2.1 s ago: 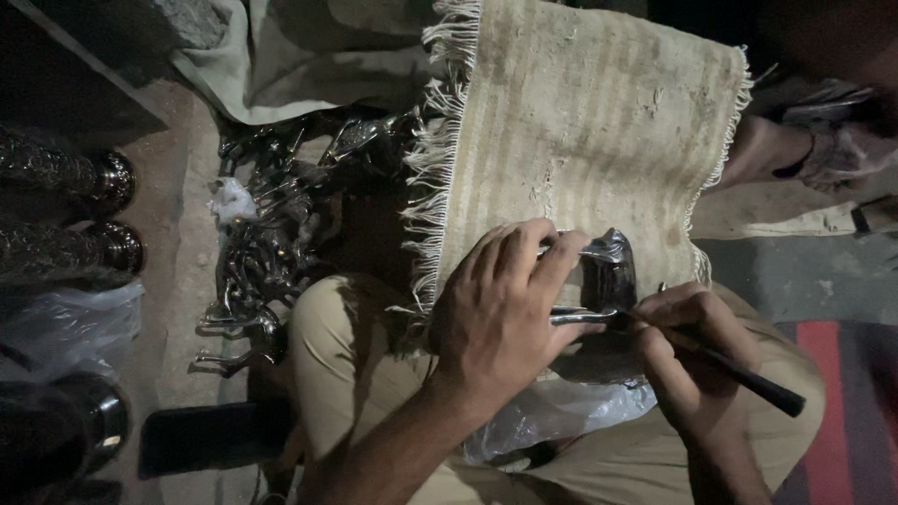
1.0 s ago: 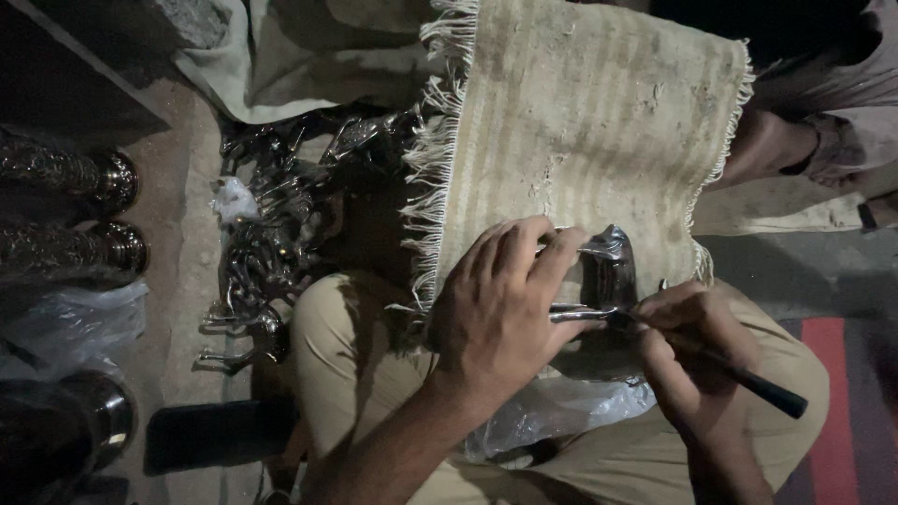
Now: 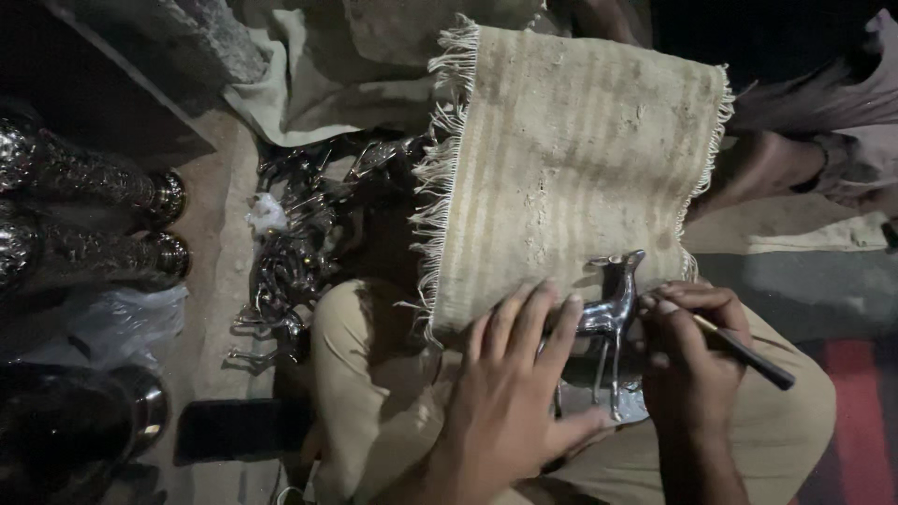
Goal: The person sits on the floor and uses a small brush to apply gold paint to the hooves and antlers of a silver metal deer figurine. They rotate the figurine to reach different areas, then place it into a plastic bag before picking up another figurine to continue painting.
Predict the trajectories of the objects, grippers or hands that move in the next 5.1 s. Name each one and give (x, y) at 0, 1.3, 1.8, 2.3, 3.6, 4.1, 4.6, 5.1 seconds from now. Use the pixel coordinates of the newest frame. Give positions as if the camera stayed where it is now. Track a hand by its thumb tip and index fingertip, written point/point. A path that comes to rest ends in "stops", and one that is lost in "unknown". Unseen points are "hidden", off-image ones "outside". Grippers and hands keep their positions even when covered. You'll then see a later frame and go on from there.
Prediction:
silver metal deer figurine: (596, 317) (586, 288) (589, 288) stops
thin black-handled tool with brass collar: (727, 342) (716, 299) (717, 298) (720, 299) (713, 316) (711, 320) (711, 324) (710, 332)
left hand: (605, 419)/(569, 300) (577, 306)/(582, 268) stops
right hand: (669, 310)/(682, 305) (655, 281)/(668, 277) (654, 282)/(662, 279) (656, 284)/(664, 281) (647, 295)/(657, 295) (647, 298)/(656, 298) (647, 299)/(653, 297) (644, 309)/(654, 304)

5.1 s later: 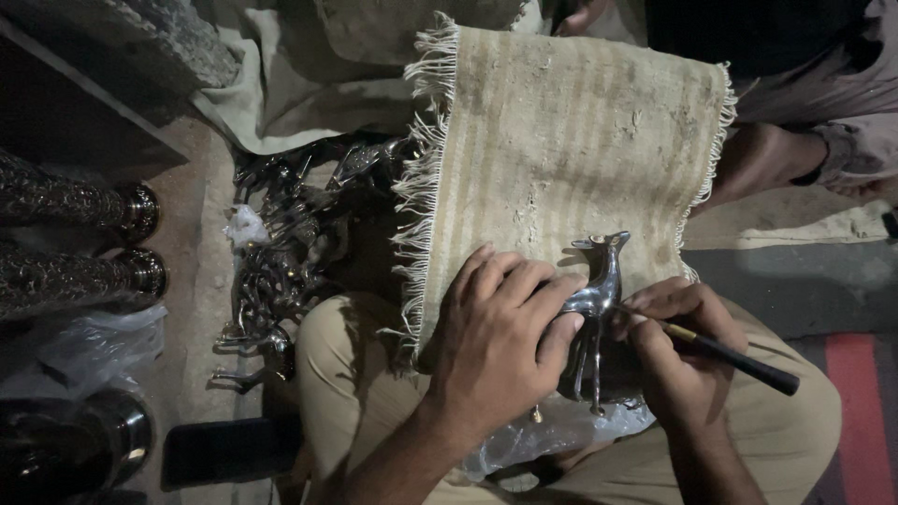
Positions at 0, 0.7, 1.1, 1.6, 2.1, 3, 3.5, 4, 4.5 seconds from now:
thin black-handled tool with brass collar: (711, 346) (707, 353) (729, 351) (700, 302) (703, 292) (711, 289) (711, 293) (710, 303) (730, 355)
left hand: (575, 321)/(573, 278) (576, 323)/(572, 278) (574, 316)/(571, 273) (580, 326)/(569, 281) (585, 330)/(574, 283) (587, 331)/(575, 284) (589, 331)/(576, 283) (590, 327)/(575, 280) (591, 314)/(565, 257)
right hand: (642, 322)/(652, 318) (637, 335)/(642, 331) (670, 320)/(683, 324) (631, 286)/(640, 278) (633, 274)/(641, 269) (641, 277)/(641, 272) (644, 283)/(642, 273) (640, 294)/(640, 282) (663, 313)/(673, 310)

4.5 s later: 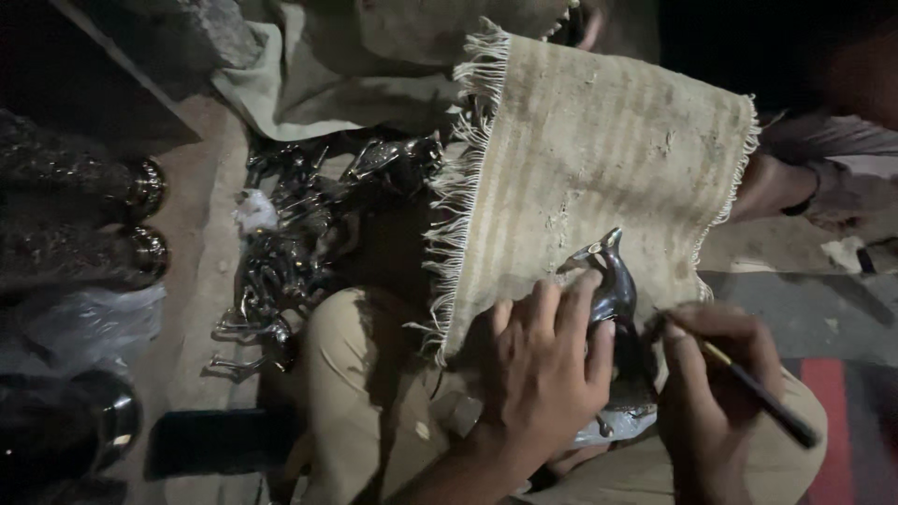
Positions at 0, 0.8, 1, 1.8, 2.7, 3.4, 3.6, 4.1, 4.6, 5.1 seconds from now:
silver metal deer figurine: (606, 306) (604, 324) (578, 316) (570, 315) (572, 323) (574, 329) (578, 330) (584, 340) (588, 349) (602, 375)
thin black-handled tool with brass collar: (739, 373) (735, 282) (686, 243) (702, 303) (672, 304) (671, 316) (671, 318) (673, 328) (677, 334) (684, 346)
left hand: (610, 325)/(588, 267) (652, 379)/(653, 222) (641, 300)/(655, 260) (621, 187)/(584, 236) (603, 193)/(568, 249) (590, 194)/(570, 256) (592, 196)/(575, 255) (592, 210)/(572, 260) (595, 210)/(577, 260) (620, 215)/(594, 256)
right hand: (676, 328)/(686, 326) (695, 251)/(696, 243) (635, 216)/(634, 210) (617, 278)/(637, 268) (596, 284)/(610, 284) (597, 297)/(609, 297) (596, 300)/(609, 303) (597, 308)/(613, 311) (600, 314)/(614, 311) (605, 324)/(620, 322)

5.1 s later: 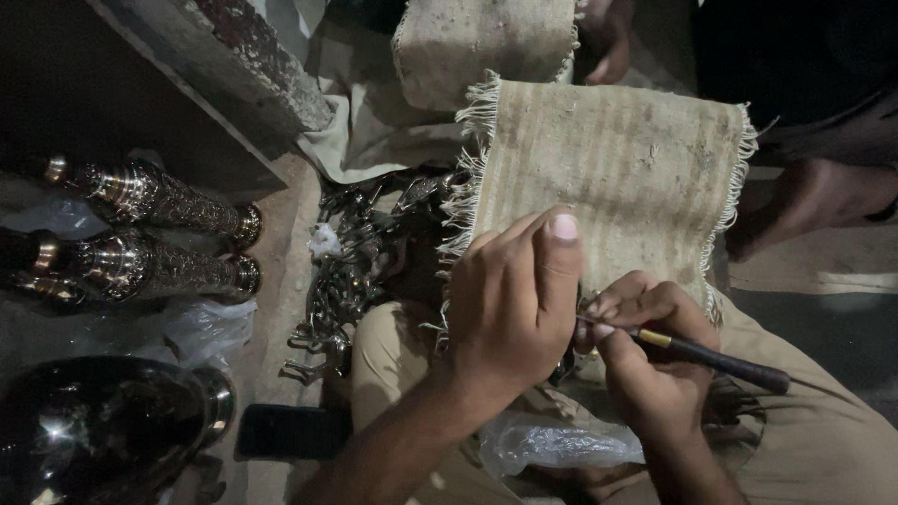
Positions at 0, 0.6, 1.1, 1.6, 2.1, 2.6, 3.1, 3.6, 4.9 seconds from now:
silver metal deer figurine: (565, 359) (569, 365) (584, 378) (575, 365) (572, 409) (569, 413) (576, 418) (582, 414) (594, 378)
thin black-handled tool with brass collar: (685, 349) (678, 366) (689, 424) (752, 409) (720, 482) (725, 492) (733, 490) (734, 481) (740, 460)
left hand: (564, 217)/(564, 257) (556, 225)/(565, 274) (556, 288)/(546, 298) (548, 322)/(544, 345) (535, 423)/(534, 417) (535, 425)/(547, 425) (548, 411)/(554, 413) (557, 402)/(566, 404) (572, 327)/(580, 361)
right hand: (606, 329)/(619, 326) (603, 342)/(611, 342) (644, 378)/(670, 363) (660, 358)/(672, 359) (621, 443)/(633, 433) (621, 455)/(625, 439) (630, 448)/(634, 431) (632, 438)/(647, 436) (636, 399)/(649, 383)

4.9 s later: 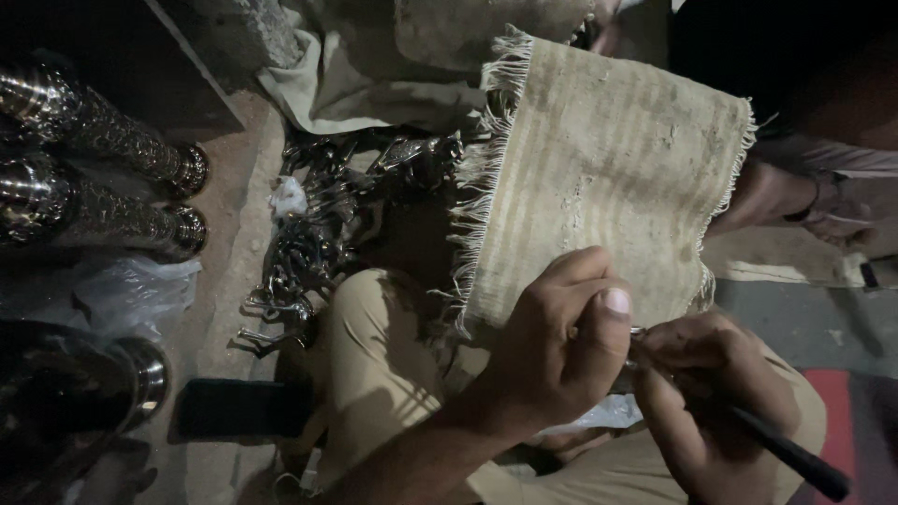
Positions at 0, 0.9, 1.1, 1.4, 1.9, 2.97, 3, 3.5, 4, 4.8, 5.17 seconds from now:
silver metal deer figurine: (633, 348) (639, 343) (639, 344) (643, 341) (643, 335) (645, 323) (646, 323) (623, 305) (597, 250) (582, 368) (557, 419)
thin black-handled tool with brass collar: (744, 422) (750, 432) (746, 440) (740, 453) (723, 467) (715, 462) (720, 458) (766, 426) (730, 396) (705, 401) (675, 421)
left hand: (623, 297)/(607, 332) (627, 295)/(611, 334) (624, 296)/(605, 336) (626, 293)/(611, 333) (627, 287)/(603, 335) (623, 269)/(605, 308) (621, 270)/(601, 305) (601, 234)/(590, 281) (571, 149)/(553, 207) (554, 410)/(551, 377) (513, 480)/(511, 415)
right hand: (642, 370)/(658, 355) (654, 374)/(671, 361) (646, 382)/(665, 368) (638, 385)/(659, 372) (630, 384)/(656, 378) (634, 375)/(663, 368) (642, 373)/(668, 371) (701, 376)/(724, 379) (690, 359)/(701, 366) (651, 379)/(647, 368) (632, 392)/(644, 383)

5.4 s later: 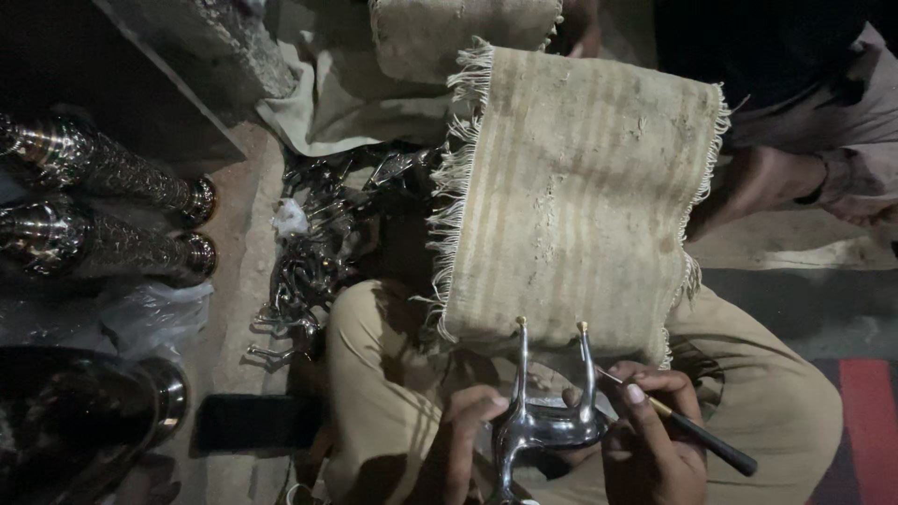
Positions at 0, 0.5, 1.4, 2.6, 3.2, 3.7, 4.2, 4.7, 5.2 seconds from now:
silver metal deer figurine: (550, 428) (563, 434) (569, 400) (297, 347) outside outside outside outside outside
thin black-handled tool with brass collar: (678, 421) (691, 427) (697, 396) hidden hidden hidden hidden hidden hidden
left hand: (487, 471)/(499, 406) outside/(513, 425) (514, 465)/(514, 395) (293, 395)/(298, 340) outside outside outside outside outside
right hand: (633, 392)/(643, 384) (647, 403)/(656, 394) (667, 375)/(677, 364) unknown

